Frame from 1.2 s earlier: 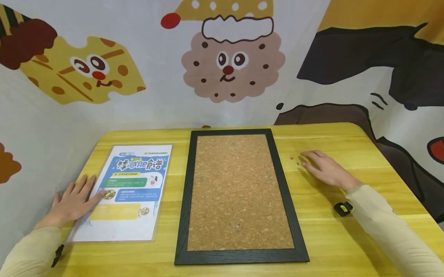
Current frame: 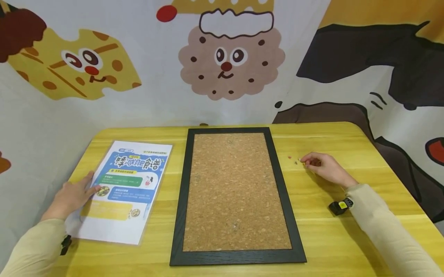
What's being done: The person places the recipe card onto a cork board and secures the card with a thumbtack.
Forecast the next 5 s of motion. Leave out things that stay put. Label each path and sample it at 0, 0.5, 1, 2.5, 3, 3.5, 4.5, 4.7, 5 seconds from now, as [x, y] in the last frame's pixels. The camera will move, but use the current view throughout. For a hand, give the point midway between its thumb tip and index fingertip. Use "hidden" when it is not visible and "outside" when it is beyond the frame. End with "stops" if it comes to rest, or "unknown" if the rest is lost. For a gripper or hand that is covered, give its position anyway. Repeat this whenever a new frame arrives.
laminated recipe card: [123, 189] [125, 188] [124, 185] [136, 172] [161, 173] [184, 178] [213, 182] [217, 182] [223, 184]
yellow thumbtack: [304, 162] [304, 162] [303, 162] [291, 153] [284, 149] [275, 148] [255, 145] [250, 146] [243, 145]
left hand: [95, 178] [94, 177] [93, 171] [95, 157] [124, 155] [151, 157] [183, 166] [186, 167] [193, 171]
right hand: [305, 164] [305, 165] [305, 162] [292, 154] [284, 150] [275, 149] [255, 147] [249, 147] [244, 147]

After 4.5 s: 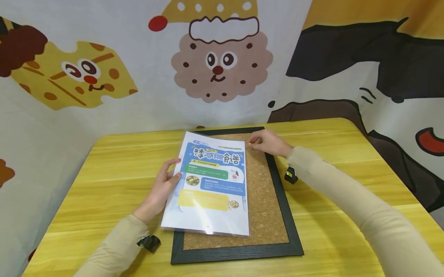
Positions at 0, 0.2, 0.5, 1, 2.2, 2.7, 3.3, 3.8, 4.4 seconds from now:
laminated recipe card: [210, 181] [214, 182] [219, 183] [229, 183] stops
yellow thumbtack: [250, 144] [244, 145] [238, 144] [228, 145] [220, 141] stops
left hand: [180, 167] [184, 168] [190, 172] [200, 177] [203, 180] [194, 166] stops
right hand: [250, 146] [245, 147] [239, 146] [229, 147] [220, 143] stops

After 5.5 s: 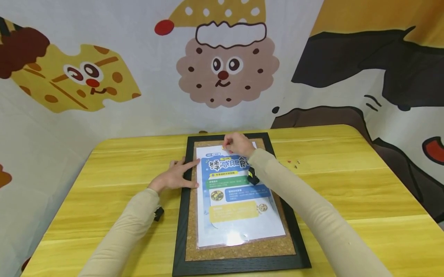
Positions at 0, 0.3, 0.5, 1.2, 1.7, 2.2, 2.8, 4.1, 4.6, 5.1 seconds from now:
right hand: [226, 149] [226, 149] [225, 149] [225, 149] [224, 149] [224, 149] [236, 161] [287, 158] [299, 163] [303, 163]

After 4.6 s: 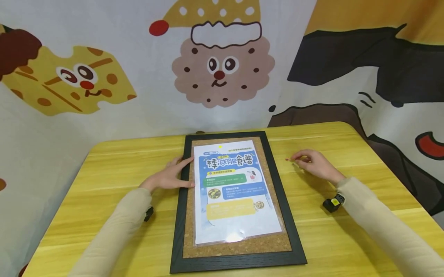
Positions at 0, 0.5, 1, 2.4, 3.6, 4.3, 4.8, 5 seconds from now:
white thumbtack: [294, 160] [294, 159] [293, 156] [277, 159] [244, 159] [226, 167] [214, 172] [208, 176]
left hand: [195, 171] [194, 182] [195, 183] unknown
right hand: [296, 161] [300, 160] [296, 159] [279, 157] [244, 161] [226, 169] [215, 175] [210, 177]

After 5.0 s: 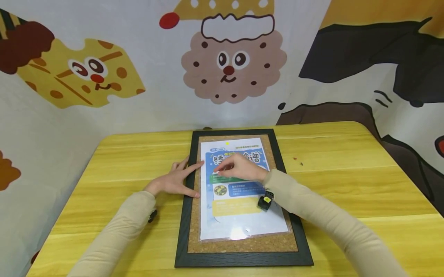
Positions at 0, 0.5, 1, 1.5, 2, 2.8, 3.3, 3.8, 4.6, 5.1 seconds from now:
white thumbtack: [214, 173] [205, 177] [203, 180] stops
right hand: [216, 174] [205, 180] [201, 183] [200, 183] [200, 182] [203, 181] stops

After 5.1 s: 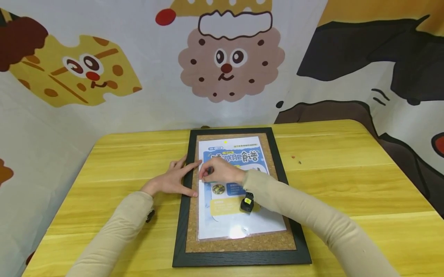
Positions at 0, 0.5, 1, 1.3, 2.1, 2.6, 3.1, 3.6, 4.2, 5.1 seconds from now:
right hand: [202, 181] [205, 181] [218, 180] [227, 178] [252, 166] [270, 153] [283, 151] [294, 157] [300, 160] [302, 162]

